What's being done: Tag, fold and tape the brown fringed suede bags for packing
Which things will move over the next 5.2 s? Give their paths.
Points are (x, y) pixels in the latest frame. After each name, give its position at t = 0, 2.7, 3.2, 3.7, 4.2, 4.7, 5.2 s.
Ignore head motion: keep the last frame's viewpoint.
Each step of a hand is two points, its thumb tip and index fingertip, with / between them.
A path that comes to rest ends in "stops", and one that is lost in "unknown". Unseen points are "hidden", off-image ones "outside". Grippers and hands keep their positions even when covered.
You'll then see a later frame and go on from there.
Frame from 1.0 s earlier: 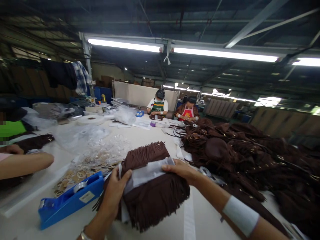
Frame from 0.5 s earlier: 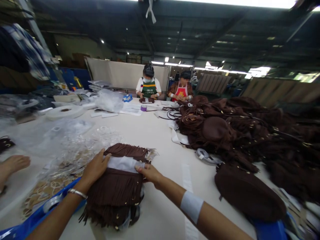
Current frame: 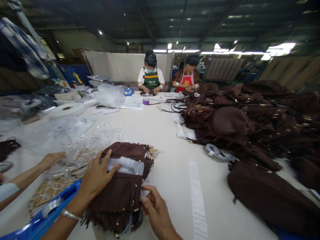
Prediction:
brown fringed suede bag with translucent band: (120, 181) (117, 158) (117, 163) stops
brown fringed suede bag with wrapped straps: (273, 199) (273, 199) (289, 201) (271, 224) (243, 204) (213, 209) (196, 204)
right hand: (142, 197)/(141, 190) (136, 212)/(134, 193) (272, 187)/(265, 179) (249, 221)/(253, 224) (245, 221)/(224, 205) (228, 176)/(220, 176) (206, 174)/(205, 181)

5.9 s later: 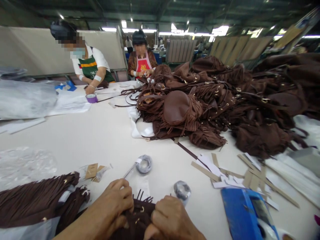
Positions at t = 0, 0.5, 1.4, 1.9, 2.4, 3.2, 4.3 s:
brown fringed suede bag with wrapped straps: (138, 221) (143, 223) outside hidden hidden outside outside
left hand: (124, 216)/(134, 213) (128, 214)/(127, 214) outside/(126, 195) unknown
right hand: (143, 239)/(158, 224) (151, 207)/(159, 205) (117, 190)/(135, 181) unknown

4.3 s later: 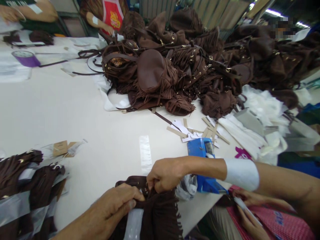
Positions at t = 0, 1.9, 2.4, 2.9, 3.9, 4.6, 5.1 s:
brown fringed suede bag with wrapped straps: (147, 213) (133, 205) (136, 201) (135, 202) (139, 218) (137, 219) (136, 219)
left hand: (134, 202)/(143, 201) (122, 206)/(144, 194) (122, 207)/(144, 194) (123, 205)/(141, 182) (122, 217)/(126, 216) (121, 208)/(131, 204) (127, 214)/(131, 205)

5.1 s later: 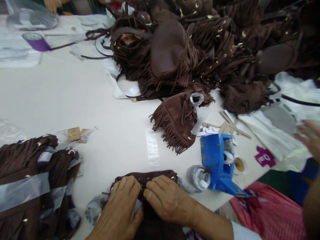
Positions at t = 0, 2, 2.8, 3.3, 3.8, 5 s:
brown fringed suede bag with wrapped straps: (146, 210) (148, 208) (148, 210) (148, 205) (145, 204) (142, 201)
left hand: (137, 203)/(141, 195) (138, 214)/(135, 195) (140, 201)/(152, 205) unknown
right hand: (148, 198)/(147, 195) (158, 188)/(152, 177) (161, 184)/(155, 186) (172, 183)/(165, 189) (175, 198)/(167, 198) (182, 211)/(163, 207)

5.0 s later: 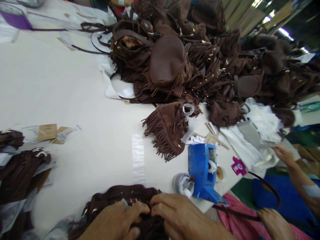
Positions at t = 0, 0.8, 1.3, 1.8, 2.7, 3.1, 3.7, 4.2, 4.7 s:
brown fringed suede bag with wrapped straps: (127, 215) (130, 228) (134, 225) (132, 227) (136, 220) (132, 218) (132, 222) (129, 221) (128, 225)
left hand: (130, 220)/(147, 211) (151, 209)/(151, 211) (137, 198)/(140, 199) (141, 197)/(145, 197) (118, 195)/(124, 195) (116, 190)/(122, 192) (118, 189)/(119, 191) (106, 212)/(103, 215) (115, 213)/(117, 214)
right hand: (170, 224)/(151, 221) (165, 231)/(158, 238) outside/(158, 239) outside (153, 195)/(154, 196) (155, 194)/(153, 187) (155, 181)/(153, 178) (156, 212)/(158, 204) (141, 218)/(132, 200)

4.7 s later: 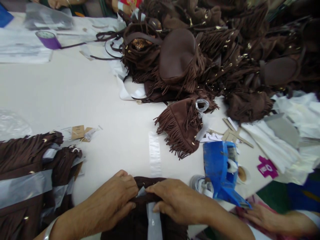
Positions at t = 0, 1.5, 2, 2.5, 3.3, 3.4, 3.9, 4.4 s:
brown fringed suede bag with wrapped straps: (146, 215) hidden outside (151, 227) (140, 232) (140, 230) (140, 225) (138, 223)

